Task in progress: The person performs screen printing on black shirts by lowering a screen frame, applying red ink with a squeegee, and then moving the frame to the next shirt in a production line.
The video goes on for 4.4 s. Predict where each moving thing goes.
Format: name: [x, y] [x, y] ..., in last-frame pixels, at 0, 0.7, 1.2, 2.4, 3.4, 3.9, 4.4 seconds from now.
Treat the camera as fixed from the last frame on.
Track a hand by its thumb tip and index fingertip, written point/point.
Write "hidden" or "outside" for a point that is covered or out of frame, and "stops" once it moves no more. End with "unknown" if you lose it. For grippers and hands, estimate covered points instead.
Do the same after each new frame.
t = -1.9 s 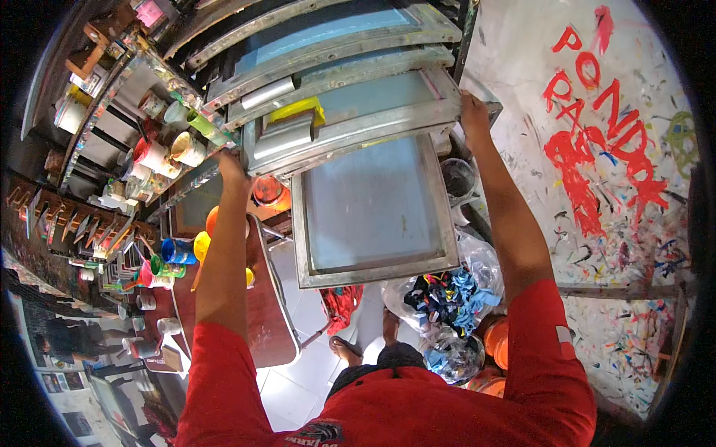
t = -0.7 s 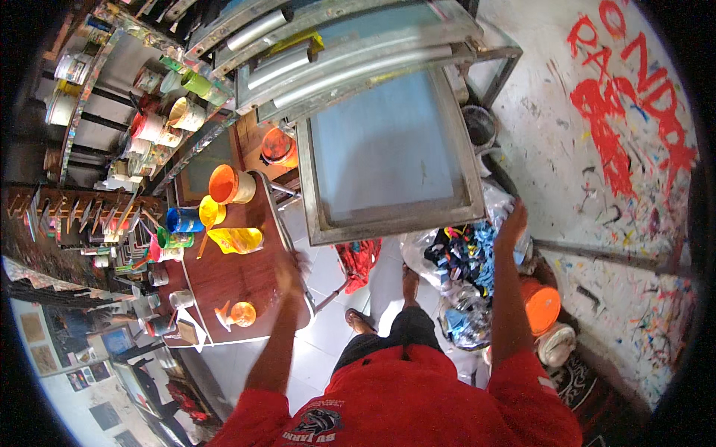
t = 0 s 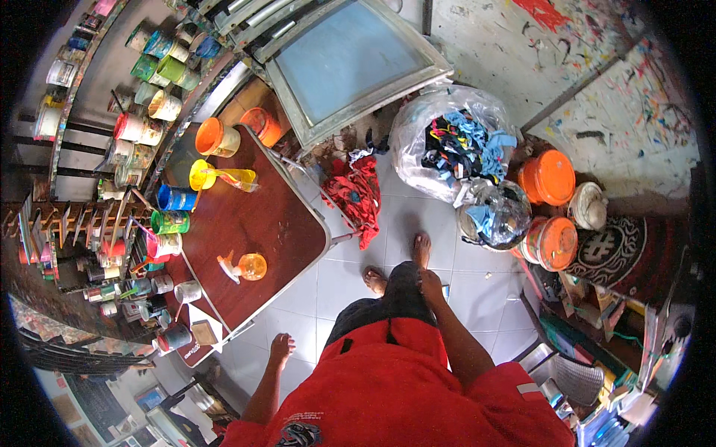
screen frame with red ink: hidden hidden [182, 414] [182, 414] [184, 408] [158, 389] [174, 399]
left hand: [288, 335]/[290, 337] [353, 379]/[353, 377] [331, 403]/[334, 399] outside outside [187, 444]/[191, 443] outside
right hand: [420, 270]/[417, 273] [445, 332]/[447, 331] [436, 291]/[436, 283] [172, 392]/[175, 390] [154, 394]/[158, 387] [134, 369]/[137, 358] [144, 381]/[150, 374]

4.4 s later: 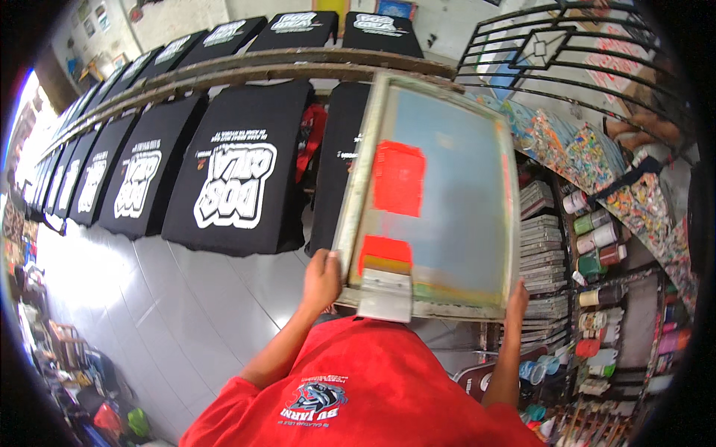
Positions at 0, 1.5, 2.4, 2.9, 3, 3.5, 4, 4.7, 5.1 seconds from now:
screen frame with red ink: [434, 196] [387, 186] [383, 185] [397, 182] stops
metal squeegee with red ink: [386, 291] [386, 291] [386, 291] [317, 232] [316, 222] [330, 180] [339, 126] [337, 177] [341, 157]
left hand: [333, 254]/[335, 262] [296, 235]/[299, 245] [295, 242]/[295, 242] [305, 242]/[303, 239] [306, 243]/[303, 238] [308, 245]/[304, 240] stops
right hand: [522, 278]/[513, 279] [481, 242]/[475, 246] [398, 294]/[407, 266] [356, 257]/[350, 236] [355, 240]/[352, 227] [366, 198]/[366, 188] [355, 139]/[355, 131] [359, 195]/[354, 184] [356, 170]/[356, 162]

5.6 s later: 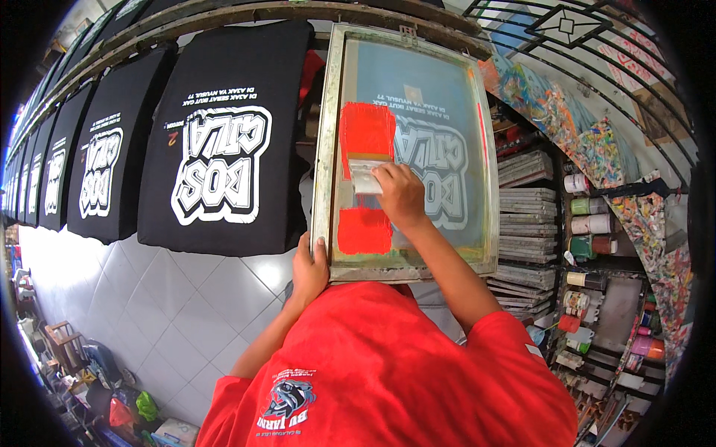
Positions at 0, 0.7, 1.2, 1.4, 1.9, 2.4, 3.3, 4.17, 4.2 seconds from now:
screen frame with red ink: [406, 148] [406, 146] [407, 150] [409, 150] [414, 159] [414, 157] [183, 169] [195, 160] [195, 161]
metal squeegee with red ink: [368, 174] [371, 191] [375, 96] [377, 127] [361, 250] [151, 253] stops
left hand: [319, 239]/[315, 234] [321, 239]/[315, 232] [319, 234]/[314, 228] [318, 233]/[314, 227] [316, 229]/[316, 226] [311, 230]/[313, 231] [114, 284]/[122, 279] [124, 235]/[134, 236] [124, 235]/[134, 236]
right hand: [382, 181]/[376, 169] [383, 192]/[379, 183] [382, 110]/[385, 100] [386, 144]/[388, 132] [360, 280]/[367, 256] [497, 232]/[487, 241] [278, 251]/[288, 252] [313, 248]/[315, 249] [313, 247]/[316, 248]

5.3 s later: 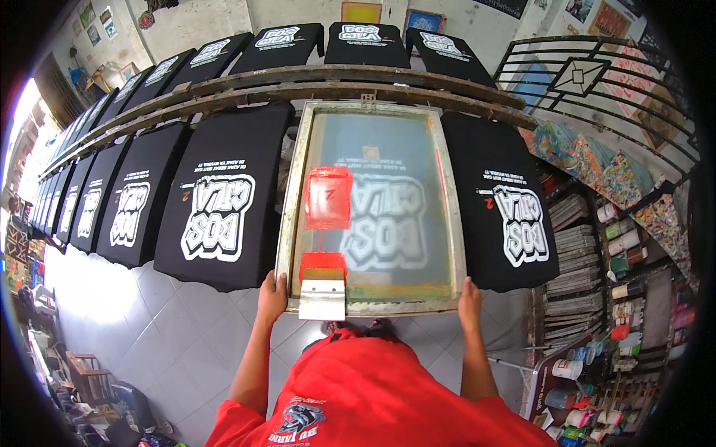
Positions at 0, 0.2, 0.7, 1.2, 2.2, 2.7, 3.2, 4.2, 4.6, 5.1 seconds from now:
screen frame with red ink: [371, 203] [369, 206] [367, 202] [362, 202] [363, 199] [363, 202] [360, 199] [368, 207] [370, 208] [341, 207]
metal squeegee with red ink: [322, 297] [322, 297] [321, 296] [318, 206] [319, 185] [318, 187] [316, 224] [324, 293] [135, 273] [135, 273]
left hand: [282, 273]/[283, 273] [281, 274]/[279, 273] [295, 271]/[294, 274] [298, 273]/[292, 278] [297, 274]/[289, 282] [296, 273]/[291, 279] [297, 276]/[291, 281] [297, 268]/[293, 274] [290, 266]/[291, 271] [253, 267]/[256, 269]
right hand: [468, 277]/[462, 282] [461, 279]/[465, 275] [334, 317]/[330, 297] [337, 218]/[338, 208] [338, 193]/[335, 186] [338, 195]/[338, 189] [338, 231]/[332, 225] [325, 314]/[328, 292] [468, 276]/[482, 276] [462, 277]/[455, 284]

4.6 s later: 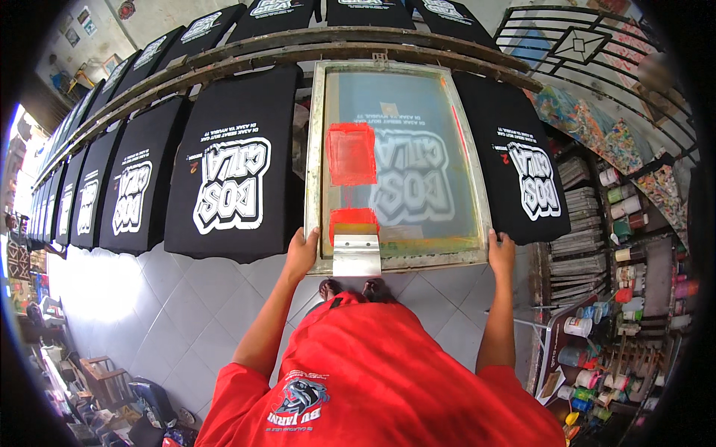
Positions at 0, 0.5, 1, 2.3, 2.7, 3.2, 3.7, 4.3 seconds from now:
screen frame with red ink: [394, 163] [369, 161] [207, 176] [217, 174] [222, 174] [220, 172] [211, 170] [211, 167]
metal squeegee with red ink: [357, 253] [357, 253] [357, 253] [357, 253] [357, 253] [184, 254] [186, 228] [197, 146]
left hand: [315, 227]/[315, 233] [277, 231]/[279, 234] [140, 246]/[149, 248] [163, 233]/[168, 240] [168, 233]/[172, 238] [173, 233]/[174, 236] [174, 233]/[176, 239] [176, 238]/[176, 244]
right hand: [491, 229]/[503, 230] [490, 229]/[480, 237] [289, 241]/[296, 253] [315, 235]/[323, 247] [315, 235]/[326, 243] [180, 278]/[177, 255] [181, 232]/[182, 222] [198, 148]/[197, 143]

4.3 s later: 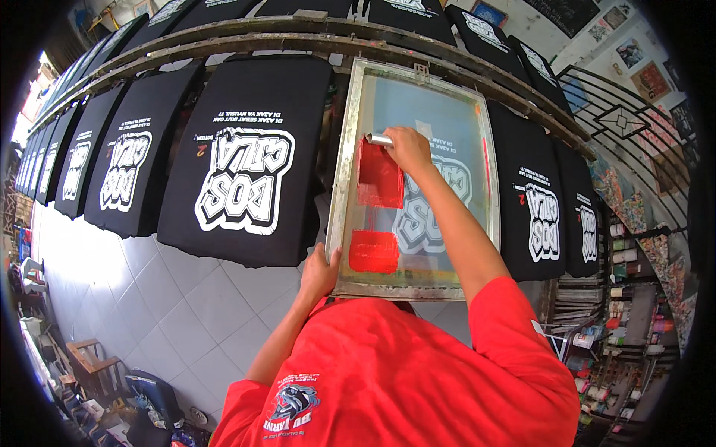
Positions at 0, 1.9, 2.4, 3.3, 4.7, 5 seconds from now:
screen frame with red ink: [416, 177] [416, 181] [422, 189] [336, 174] [228, 164] [233, 162]
metal squeegee with red ink: [380, 140] [391, 176] [381, 288] [255, 255] stops
left hand: [339, 248]/[326, 254] [339, 244]/[325, 245] [337, 240]/[327, 247] [212, 231]/[216, 228] [153, 219]/[157, 226] [158, 219]/[161, 225]
right hand: [389, 144]/[388, 138] [396, 193]/[397, 179] [365, 304]/[377, 274] [443, 274]/[432, 279] [329, 260]/[328, 275] [336, 263]/[334, 279]

